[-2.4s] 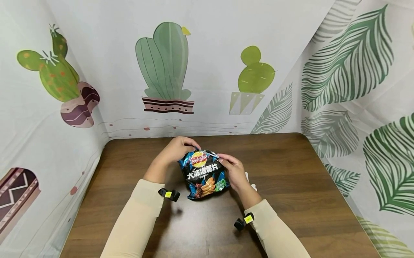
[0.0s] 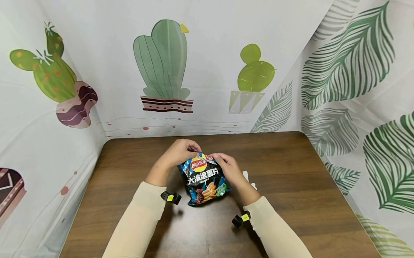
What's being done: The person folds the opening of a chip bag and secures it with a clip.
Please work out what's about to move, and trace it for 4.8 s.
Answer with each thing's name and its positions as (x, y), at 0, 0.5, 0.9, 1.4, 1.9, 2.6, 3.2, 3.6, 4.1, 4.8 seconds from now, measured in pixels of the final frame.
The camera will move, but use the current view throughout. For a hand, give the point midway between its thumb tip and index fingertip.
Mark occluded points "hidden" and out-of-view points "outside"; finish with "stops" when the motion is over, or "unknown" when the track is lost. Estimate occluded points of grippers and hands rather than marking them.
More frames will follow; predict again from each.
right hand: (213, 156) (211, 160) (212, 161) (212, 162) (213, 162) (212, 163) (215, 163) (215, 168) (216, 168) (220, 169)

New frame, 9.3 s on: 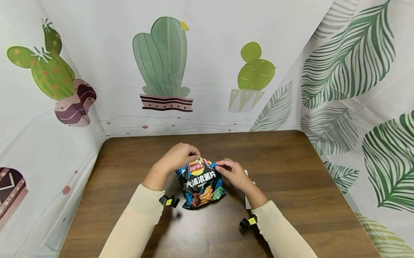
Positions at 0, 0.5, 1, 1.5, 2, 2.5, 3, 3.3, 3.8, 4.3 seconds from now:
right hand: (217, 167) (217, 167) (227, 163) (235, 164) (241, 167) (244, 171) (247, 175) (249, 176) (250, 180) (253, 182)

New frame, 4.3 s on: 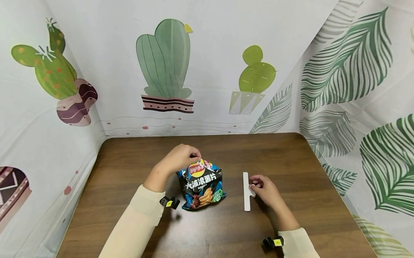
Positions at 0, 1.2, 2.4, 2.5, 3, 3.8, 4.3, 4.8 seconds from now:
white bag clip: (247, 191) (248, 191) (242, 189) (242, 188) (241, 182) (238, 177) (234, 177) (233, 176)
right hand: (253, 183) (254, 187) (245, 183) (245, 182) (244, 177) (241, 172) (237, 171) (236, 171)

